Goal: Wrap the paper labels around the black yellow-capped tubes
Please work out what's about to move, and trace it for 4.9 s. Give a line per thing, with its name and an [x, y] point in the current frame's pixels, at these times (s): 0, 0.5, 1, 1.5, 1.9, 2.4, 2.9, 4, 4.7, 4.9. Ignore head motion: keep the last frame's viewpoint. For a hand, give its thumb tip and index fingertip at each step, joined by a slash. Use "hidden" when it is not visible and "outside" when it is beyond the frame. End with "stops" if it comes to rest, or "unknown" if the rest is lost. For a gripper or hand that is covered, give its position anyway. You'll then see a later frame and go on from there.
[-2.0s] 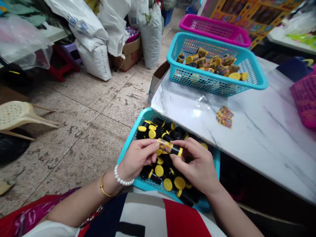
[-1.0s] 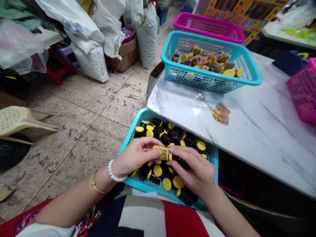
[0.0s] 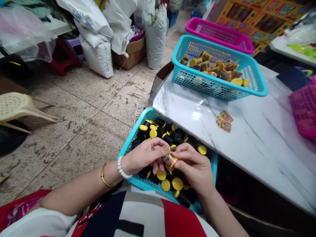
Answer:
black tube with yellow cap: [170, 161] [173, 152] hidden hidden hidden hidden hidden hidden hidden hidden
colorful yellow paper label: [170, 160] [172, 151] hidden hidden hidden hidden hidden hidden hidden hidden
colorful yellow paper label: hidden hidden hidden [228, 120] [180, 146] [169, 157] [168, 153] [156, 146] [165, 146] [164, 149]
black tube with yellow cap: hidden hidden hidden hidden hidden hidden hidden hidden [194, 163] [181, 156]
left hand: [172, 149]/[170, 152] [171, 146]/[170, 150] [167, 153]/[167, 156] [172, 159]/[171, 159] [176, 156]/[174, 151] [166, 151]/[163, 156] [164, 155]/[168, 152] [154, 141]/[152, 144] [163, 146]/[165, 146] [162, 148]/[165, 146]
right hand: [174, 162]/[175, 155] [181, 154]/[182, 152] [238, 108]/[236, 105] [227, 123]/[228, 126] [189, 150]/[189, 152] [173, 152]/[173, 162] [172, 153]/[170, 160] [171, 144]/[169, 134] [195, 170]/[190, 152] [189, 163]/[184, 149]

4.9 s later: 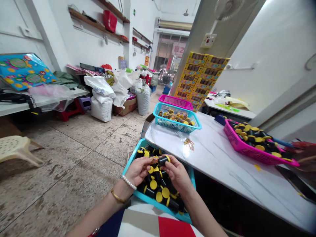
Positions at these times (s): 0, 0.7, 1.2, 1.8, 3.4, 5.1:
colorful yellow paper label: [155, 160] [154, 161] [156, 163] [157, 163] [156, 170] hidden
black tube with yellow cap: [163, 160] [162, 160] [164, 163] [161, 164] [156, 171] hidden
left hand: [153, 159]/[155, 158] [152, 158]/[154, 158] [153, 159]/[155, 160] [156, 161]/[156, 160] [155, 161]/[154, 171] [156, 161]/[156, 162]
right hand: [167, 161]/[165, 157] [162, 160]/[163, 157] [161, 163]/[165, 161] [160, 169]/[162, 160] [159, 170]/[159, 165] unknown

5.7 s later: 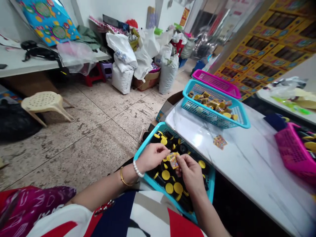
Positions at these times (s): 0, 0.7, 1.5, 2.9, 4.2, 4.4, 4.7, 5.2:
colorful yellow paper label: [174, 160] [171, 152] [167, 147] [177, 158] [180, 159] [179, 159] [177, 161] hidden
left hand: [172, 151]/[168, 157] [174, 152]/[172, 154] [168, 144]/[167, 146] [177, 155]/[175, 153] [183, 158]/[177, 161] [182, 156]/[178, 162] [180, 152]/[174, 159] [176, 157]/[173, 157]
right hand: [177, 156]/[176, 163] [176, 157]/[173, 157] [183, 167]/[181, 157] [178, 164]/[181, 152] [184, 165]/[184, 156] [184, 163]/[184, 161] [177, 167]/[178, 154] [232, 116]/[241, 104]

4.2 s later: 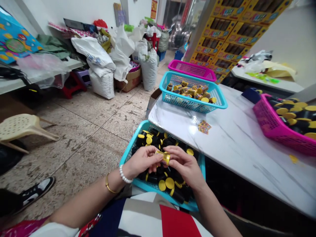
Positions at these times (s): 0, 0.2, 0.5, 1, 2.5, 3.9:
colorful yellow paper label: hidden hidden hidden hidden [203, 125] [160, 151]
left hand: [165, 155]/[162, 158] [164, 153]/[162, 159] [161, 149]/[159, 157] [159, 154]/[159, 155] [160, 148]/[160, 151] [156, 150]/[155, 153]
right hand: [168, 161]/[167, 152] [169, 159]/[168, 156] [162, 165]/[161, 151] [204, 100]/[211, 87] [202, 128]/[201, 130] [159, 154]/[159, 155]

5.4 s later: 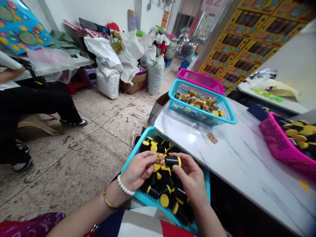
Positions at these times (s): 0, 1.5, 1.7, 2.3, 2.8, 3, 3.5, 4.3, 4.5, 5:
colorful yellow paper label: [160, 159] [170, 163] [172, 162] [170, 170] [169, 165] [171, 166] [169, 165] [168, 164] [207, 119] hidden
black tube with yellow cap: [173, 161] [172, 164] [174, 163] [171, 171] [171, 165] [173, 166] [171, 166] [170, 166] [207, 119] hidden
left hand: [159, 156]/[157, 157] [178, 171]/[177, 165] [176, 159]/[173, 158] [172, 159]/[168, 168] [172, 161]/[169, 162] [175, 169]/[173, 162] [171, 162]/[170, 163] [170, 162]/[169, 165] [170, 167]/[171, 168] [166, 166]/[166, 169]
right hand: [173, 165]/[174, 156] [174, 173]/[177, 164] [174, 172]/[179, 160] [175, 175]/[174, 170] [176, 172]/[178, 161] [177, 173]/[178, 164] [176, 173]/[175, 161] [174, 170]/[173, 163] [208, 126]/[212, 116] [225, 143]/[223, 142]

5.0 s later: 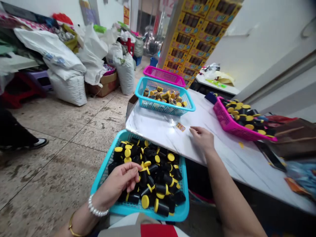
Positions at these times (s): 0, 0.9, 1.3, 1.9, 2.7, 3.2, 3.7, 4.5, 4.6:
colorful yellow paper label: [181, 126] [181, 126] [159, 147] [143, 175] [144, 165] [142, 160] [146, 163] [145, 165] [144, 165]
left hand: [139, 167]/[141, 170] [143, 161]/[143, 161] [143, 161]/[143, 161] [143, 166]/[140, 164] [138, 166]/[141, 166] [142, 166]/[139, 166] [144, 168]/[141, 160] [139, 164]/[141, 175] [138, 163]/[140, 172]
right hand: [190, 130]/[189, 129] [187, 135]/[187, 135] [162, 143]/[159, 143] [153, 171]/[149, 164] [147, 163]/[144, 171] [147, 163]/[144, 166] [149, 160]/[148, 159] [148, 161]/[149, 170] [147, 162]/[147, 170]

